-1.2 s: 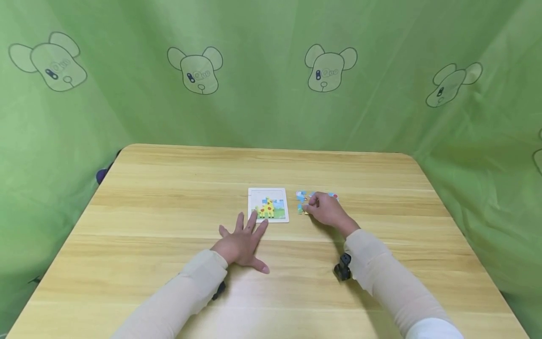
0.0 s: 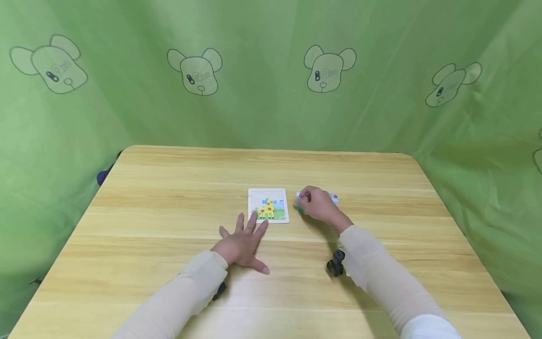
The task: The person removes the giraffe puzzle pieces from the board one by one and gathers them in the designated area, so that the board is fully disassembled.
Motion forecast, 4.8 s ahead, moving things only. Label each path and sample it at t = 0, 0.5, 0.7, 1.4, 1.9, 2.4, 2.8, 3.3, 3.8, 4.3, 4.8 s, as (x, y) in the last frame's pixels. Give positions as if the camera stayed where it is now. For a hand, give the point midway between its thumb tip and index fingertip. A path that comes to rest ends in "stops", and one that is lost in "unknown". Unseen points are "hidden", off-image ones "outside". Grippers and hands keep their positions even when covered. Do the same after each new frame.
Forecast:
yellow giraffe body puzzle piece: (268, 205) (268, 205) (268, 205) (268, 205) (268, 202) (268, 201) (270, 198) (284, 199) (307, 199) (319, 204) (320, 207)
right hand: (311, 199) (292, 199) (287, 199) (280, 203) (281, 202) (280, 200) (282, 197) (296, 197) (316, 199) (329, 203) (333, 207)

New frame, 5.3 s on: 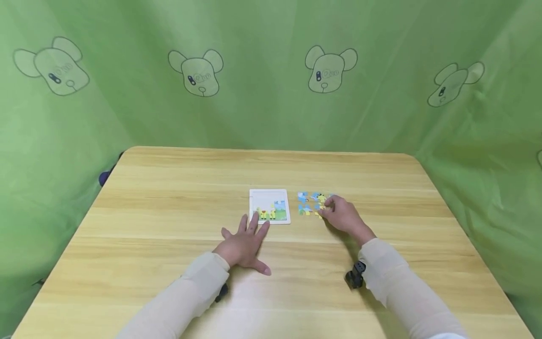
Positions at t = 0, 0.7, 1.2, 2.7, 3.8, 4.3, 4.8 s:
light blue sky puzzle piece: (280, 205) (280, 205) (280, 205) (281, 202) (335, 203) (338, 209) (337, 211)
right hand: (334, 207) (300, 202) (290, 205) (292, 202) (342, 203) (351, 208) (352, 209)

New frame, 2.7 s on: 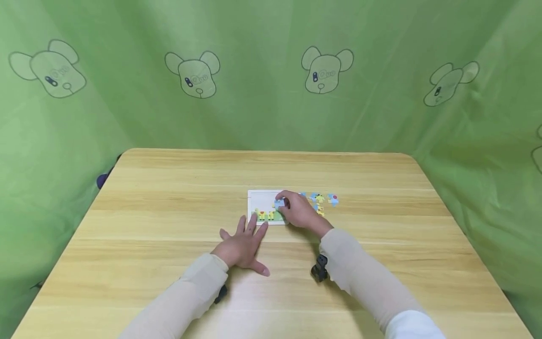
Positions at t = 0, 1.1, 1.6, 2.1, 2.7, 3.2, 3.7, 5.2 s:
light blue sky puzzle piece: (279, 202) (333, 203) (336, 209) stops
right hand: (290, 202) (340, 203) (349, 208) (350, 209) (349, 206) (335, 202) (307, 203) (270, 212)

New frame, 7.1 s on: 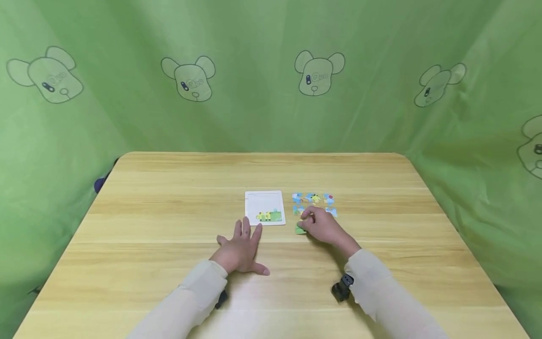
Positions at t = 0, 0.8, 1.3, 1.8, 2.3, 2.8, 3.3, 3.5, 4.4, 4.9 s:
yellow and green giraffe legs puzzle piece: (265, 217) (265, 217) (265, 217) (264, 217) (263, 217) (263, 216) (263, 216) (263, 215) (270, 209) (300, 215)
right hand: (312, 220) (314, 220) (304, 212) (280, 217) (279, 216) (278, 218) (278, 216) (279, 215) (285, 209) (315, 210)

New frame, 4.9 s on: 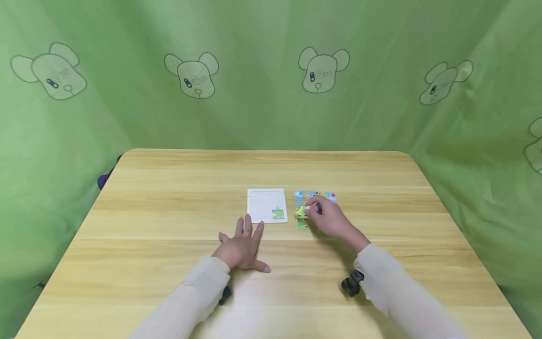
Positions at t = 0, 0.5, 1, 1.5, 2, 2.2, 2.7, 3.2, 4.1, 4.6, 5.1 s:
yellow and green giraffe legs puzzle piece: (302, 213) (317, 220) stops
green grass corner puzzle piece: (278, 214) (278, 214) (278, 214) (278, 214) (278, 214) (278, 213) (278, 212) (288, 209) (331, 219) (335, 225) (335, 225)
right hand: (317, 208) (332, 218) (336, 220) (327, 212) (296, 211) (290, 212) (289, 210) (299, 205) (343, 214) (349, 221) (350, 221)

